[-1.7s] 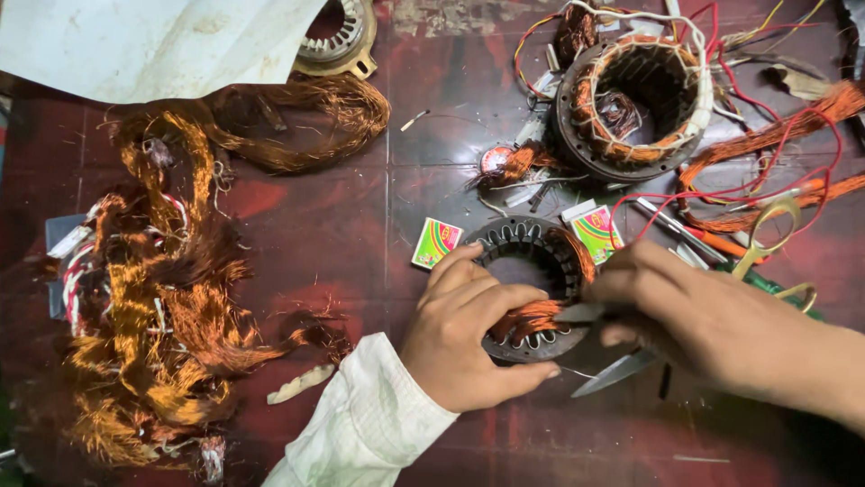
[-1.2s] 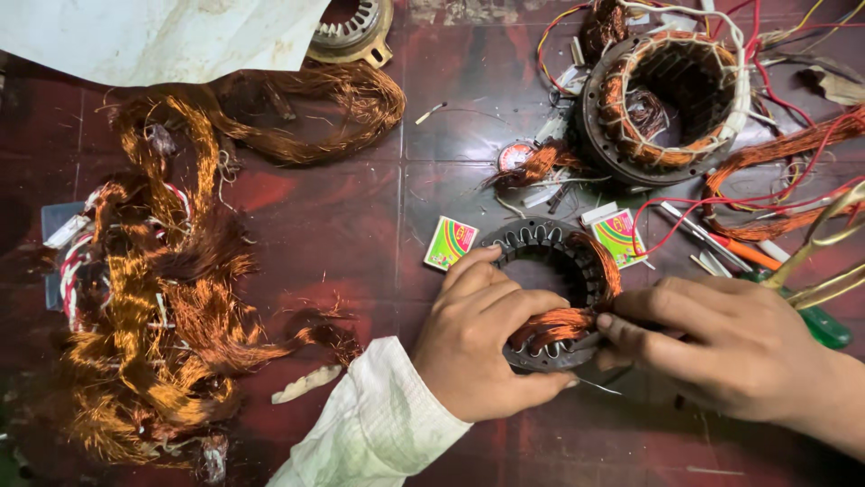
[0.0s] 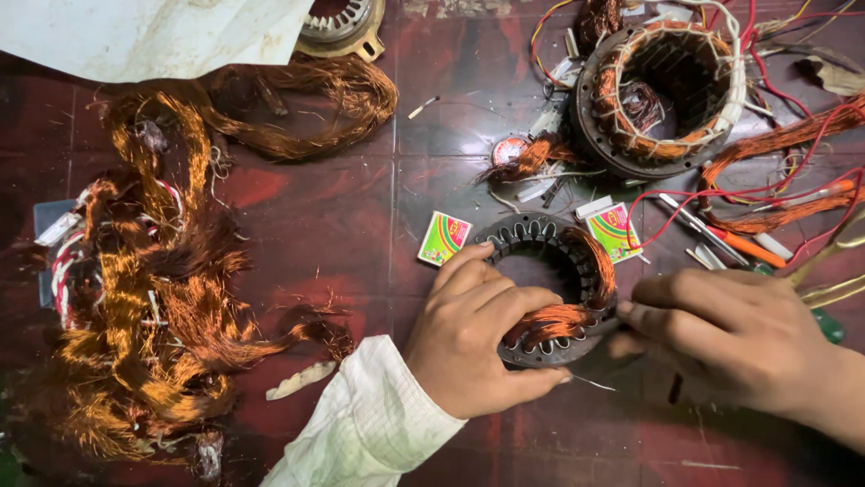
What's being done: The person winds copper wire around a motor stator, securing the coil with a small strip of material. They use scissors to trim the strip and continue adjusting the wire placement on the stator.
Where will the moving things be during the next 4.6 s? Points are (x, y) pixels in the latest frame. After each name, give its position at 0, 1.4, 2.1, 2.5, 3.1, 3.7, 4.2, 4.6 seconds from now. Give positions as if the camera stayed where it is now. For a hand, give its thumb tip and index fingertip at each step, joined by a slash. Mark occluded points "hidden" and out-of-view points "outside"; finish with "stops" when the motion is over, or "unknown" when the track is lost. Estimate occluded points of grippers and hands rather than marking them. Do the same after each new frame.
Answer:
small motor stator with partial copper windings: (542, 289) (540, 291) (549, 309) (541, 314) (546, 315) (546, 310) (542, 318) (540, 315)
large scissors with brass handles: (770, 304) (763, 310) (768, 341) (786, 322) (774, 317) (796, 306) (820, 311) (792, 339)
left hand: (556, 374)/(549, 305) (540, 375)/(548, 315) (567, 414)/(574, 318) (540, 410)/(561, 339) (547, 421)/(567, 330) (587, 374)/(615, 358) (608, 376)/(616, 348) (608, 353)/(602, 337)
right hand: (622, 344)/(637, 310) (637, 385)/(658, 372) (670, 335)/(707, 300) (664, 348)/(663, 328) (637, 347)/(657, 330) (652, 322)/(673, 302) (667, 319)/(701, 300) (671, 324)/(716, 290)

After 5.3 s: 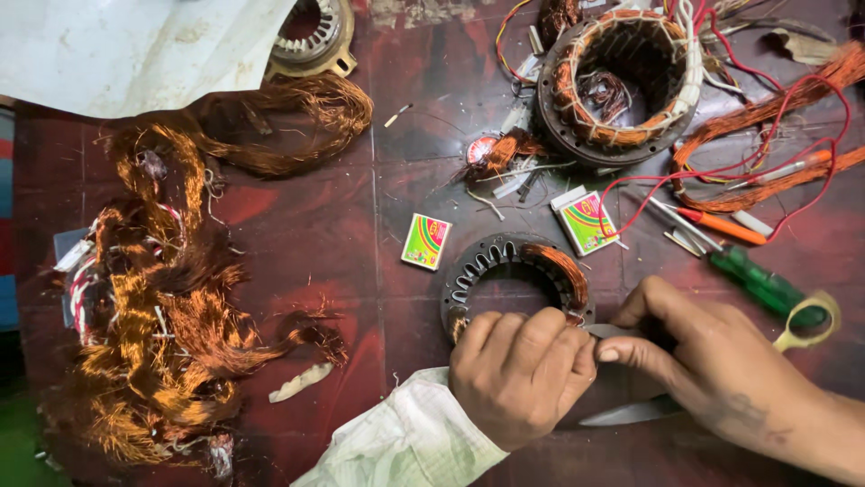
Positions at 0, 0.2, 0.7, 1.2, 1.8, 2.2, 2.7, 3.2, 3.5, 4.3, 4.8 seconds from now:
large scissors with brass handles: (716, 376) (712, 378) (714, 383) (748, 377) (716, 385) (776, 393) (750, 312) (718, 292) (717, 297) (730, 293) (710, 290)
right hand: (605, 353)/(628, 330) (601, 346)/(623, 330) (602, 339)/(616, 333) (642, 323)/(654, 313) (597, 342)/(612, 337) (686, 324)/(690, 310) (652, 346)/(639, 308) (610, 350)/(622, 314) (606, 349)/(634, 326) (622, 357)/(629, 318) (599, 346)/(611, 314)

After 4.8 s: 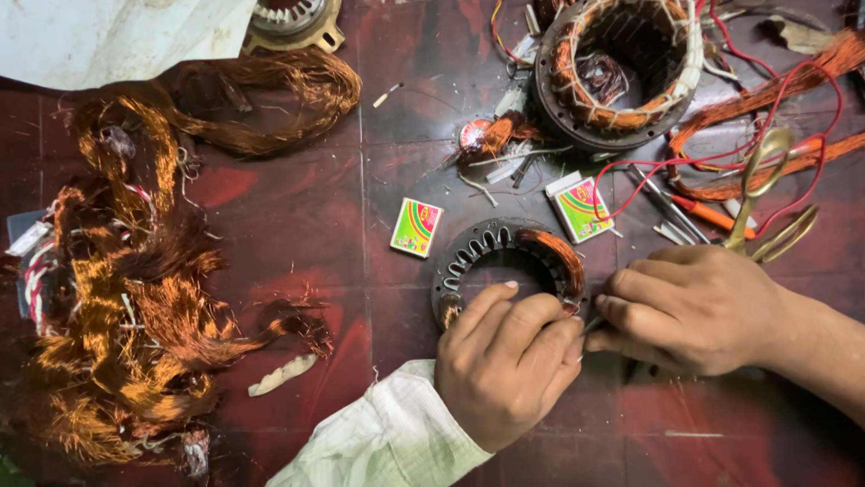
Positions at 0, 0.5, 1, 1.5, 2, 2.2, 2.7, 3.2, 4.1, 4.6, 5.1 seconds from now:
small motor stator with partial copper windings: (508, 291) (506, 294) (509, 293) (506, 292) (509, 294) (519, 303) (514, 303) (521, 327) (539, 352) (533, 343) (543, 347)
large scissors with brass handles: (711, 281) (720, 284) (758, 284) (733, 276) (780, 296) (790, 296) (817, 304) (773, 305) (727, 335) (768, 344) (738, 334)
left hand: (575, 338)/(573, 319) (574, 337)/(571, 323) (578, 339)/(574, 324) (573, 335)/(573, 323) (573, 376)/(586, 317) (534, 390)/(558, 302) (560, 274)/(563, 273) (495, 317)/(499, 272) (525, 343)/(531, 324) (522, 333)/(517, 324) (536, 339)/(527, 330)
right hand: (596, 338)/(609, 306) (601, 339)/(628, 318) (631, 330)/(663, 310) (602, 321)/(636, 311) (644, 318)/(691, 276) (660, 296)/(716, 264) (663, 282)/(722, 247) (635, 313)/(677, 271) (605, 372)/(638, 338) (662, 388)/(681, 354) (612, 371)/(650, 329)

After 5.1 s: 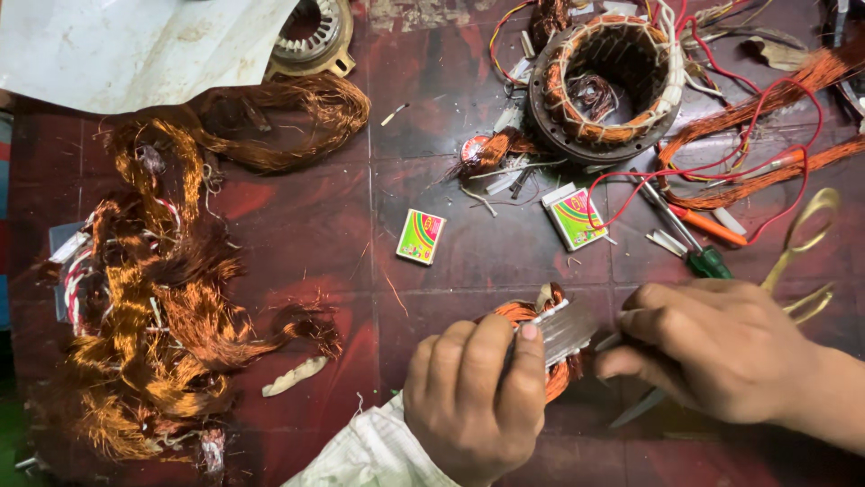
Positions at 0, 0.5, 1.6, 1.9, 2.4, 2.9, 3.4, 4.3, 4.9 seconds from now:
small motor stator with partial copper windings: (535, 345) (537, 351) (536, 345) (549, 356) (524, 325) (528, 334) (545, 344) (532, 339) (550, 358)
large scissors with brass handles: (726, 338) (749, 341) (736, 329) (724, 339) (764, 328) (748, 325) (717, 334) (768, 327) (763, 347)
left hand: (530, 338)/(521, 329) (535, 343)/(530, 331) (524, 334)/(519, 325) (548, 352)/(542, 343) (518, 318)/(502, 301) (511, 318)/(513, 307) (536, 337)/(534, 325) (524, 324)/(522, 316) (550, 350)/(542, 341)
right hand: (608, 374)/(643, 333) (625, 388)/(664, 353) (613, 367)/(651, 325) (608, 385)/(642, 349) (636, 369)/(682, 336) (624, 354)/(668, 303) (606, 373)/(640, 324) (634, 365)/(680, 318) (636, 400)/(679, 366)

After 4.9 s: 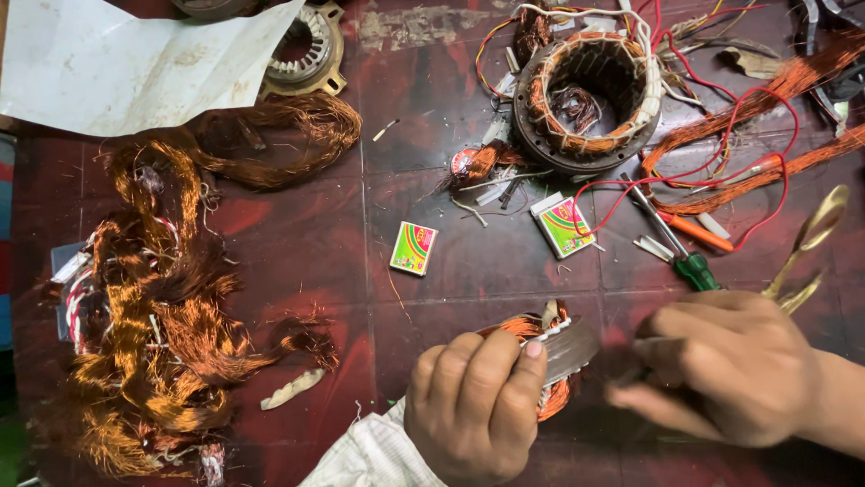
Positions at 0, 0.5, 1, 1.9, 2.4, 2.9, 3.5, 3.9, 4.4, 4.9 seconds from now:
small motor stator with partial copper windings: (535, 360) (534, 363) (532, 361) (537, 360) (536, 364) (520, 327) (486, 337) (487, 336) (490, 336) (485, 342)
large scissors with brass handles: (741, 345) (711, 335) (711, 331) (733, 331) (715, 338) (759, 294) (743, 289) (735, 290) (732, 284) (745, 281)
left hand: (536, 353)/(527, 344) (537, 353)/(528, 344) (540, 351)/(527, 342) (530, 342)/(521, 339) (541, 357)/(532, 347) (508, 329)/(513, 292) (481, 298)/(483, 257) (488, 305)/(483, 251) (485, 303)/(474, 247) (484, 306)/(493, 259)
right hand: (623, 401)/(661, 366) (609, 400)/(636, 355) (604, 396)/(625, 344) (618, 390)/(643, 340) (601, 394)/(628, 352) (626, 302)/(667, 265) (603, 292)/(656, 254) (601, 297)/(654, 261) (597, 293)/(634, 265) (602, 361)/(572, 318)

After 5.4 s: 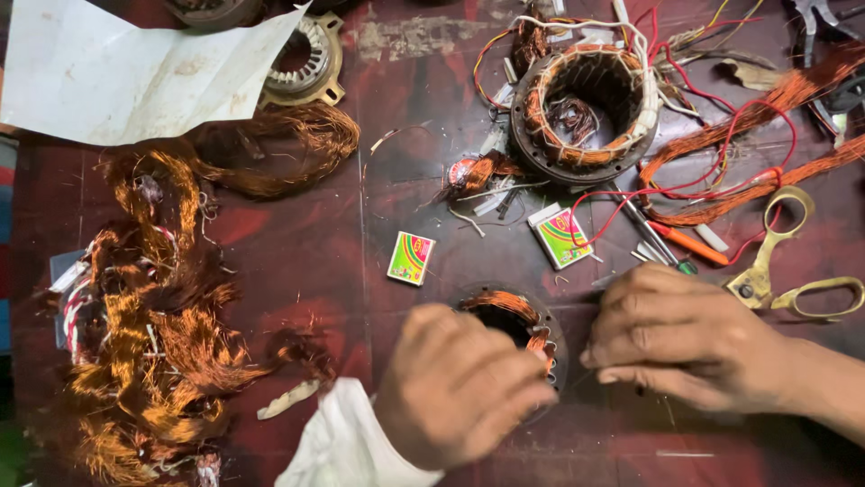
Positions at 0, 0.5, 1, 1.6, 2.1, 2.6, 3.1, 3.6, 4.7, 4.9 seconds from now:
left hand: (548, 394)/(538, 355) (566, 397)/(545, 370) (559, 398)/(542, 382) (546, 379)/(533, 363) (550, 380)/(540, 351) (554, 376)/(546, 343) (557, 376)/(549, 345) (557, 382)/(554, 348) (558, 384)/(554, 350) (557, 388)/(556, 357)
right hand: (607, 381)/(594, 360) (587, 342)/(578, 319) (586, 346)/(574, 312) (580, 350)/(574, 326) (583, 342)/(574, 310) (582, 346)/(571, 317) (573, 342)/(580, 316) (577, 358)/(585, 333) (581, 364)/(584, 336) (573, 362)/(577, 327)

